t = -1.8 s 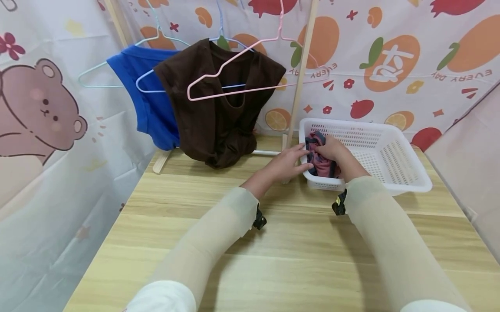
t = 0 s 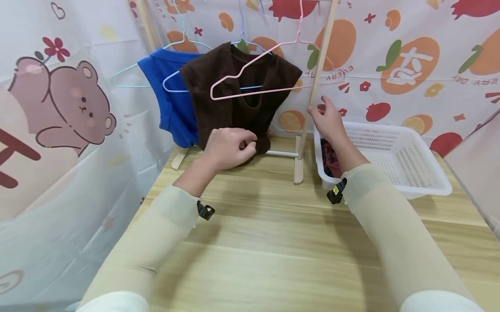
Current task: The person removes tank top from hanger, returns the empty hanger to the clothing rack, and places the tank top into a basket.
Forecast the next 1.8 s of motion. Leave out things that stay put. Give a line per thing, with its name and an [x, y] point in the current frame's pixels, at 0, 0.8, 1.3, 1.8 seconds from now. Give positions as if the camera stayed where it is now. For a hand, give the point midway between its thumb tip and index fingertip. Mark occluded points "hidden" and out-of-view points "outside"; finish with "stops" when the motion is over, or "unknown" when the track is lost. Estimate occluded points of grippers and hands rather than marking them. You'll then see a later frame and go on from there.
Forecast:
left hand: [242, 141] [195, 87] [194, 35] [205, 15]

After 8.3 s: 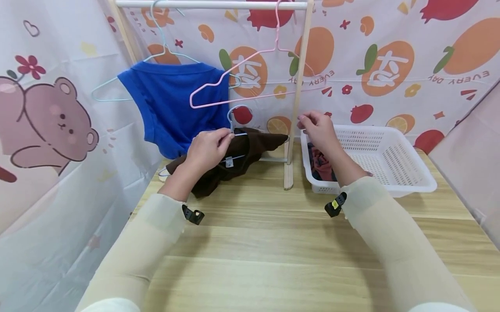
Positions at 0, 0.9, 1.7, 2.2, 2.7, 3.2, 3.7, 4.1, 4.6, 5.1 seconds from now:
brown tank top: [233, 159] [235, 164] [238, 162] [240, 158] [241, 159] [243, 160] [244, 160] [243, 159] [243, 157] [244, 161]
left hand: [219, 137] [228, 137] [228, 130] [223, 125] [224, 125] [224, 130] [225, 129] [221, 123] [217, 120] [228, 120]
right hand: [286, 116] [251, 139] [272, 133] [287, 125] [292, 124] [293, 124] [295, 124] [296, 124] [298, 124] [289, 131]

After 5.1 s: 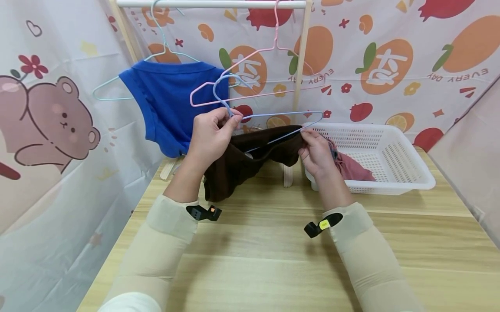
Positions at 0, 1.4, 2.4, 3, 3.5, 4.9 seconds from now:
brown tank top: [244, 159] [243, 168] [249, 171] [248, 173] [248, 173] [246, 177]
light blue hanger: [238, 133] [253, 128] [261, 141] [262, 143] [263, 143] [265, 131]
left hand: [228, 118] [244, 113] [250, 129] [250, 132] [253, 130] [250, 117]
right hand: [289, 129] [250, 166] [255, 125] [255, 128] [256, 128] [233, 152]

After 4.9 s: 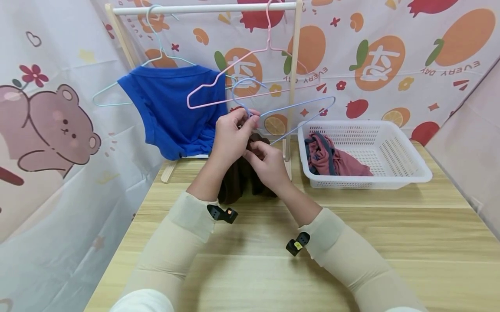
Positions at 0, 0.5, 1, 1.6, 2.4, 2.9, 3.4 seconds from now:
light blue hanger: [260, 130] [257, 126] [258, 100] [216, 72] [113, 55] [164, 92] [182, 75]
left hand: [245, 117] [241, 112] [223, 92] [166, 63] [43, 49] [132, 68] [167, 47]
right hand: [230, 152] [233, 158] [234, 163] [241, 164] [243, 165] [243, 164] [241, 170]

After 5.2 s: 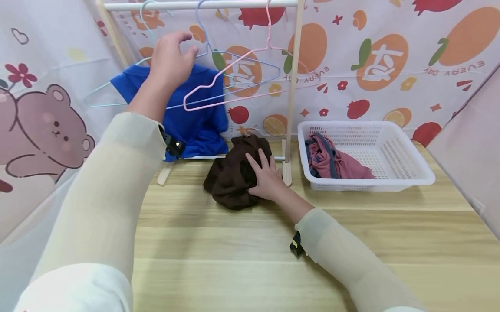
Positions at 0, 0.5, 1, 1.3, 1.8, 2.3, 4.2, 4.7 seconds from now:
brown tank top: hidden [236, 174] [237, 172] [242, 173] [255, 165] [263, 167] [254, 161] [256, 160]

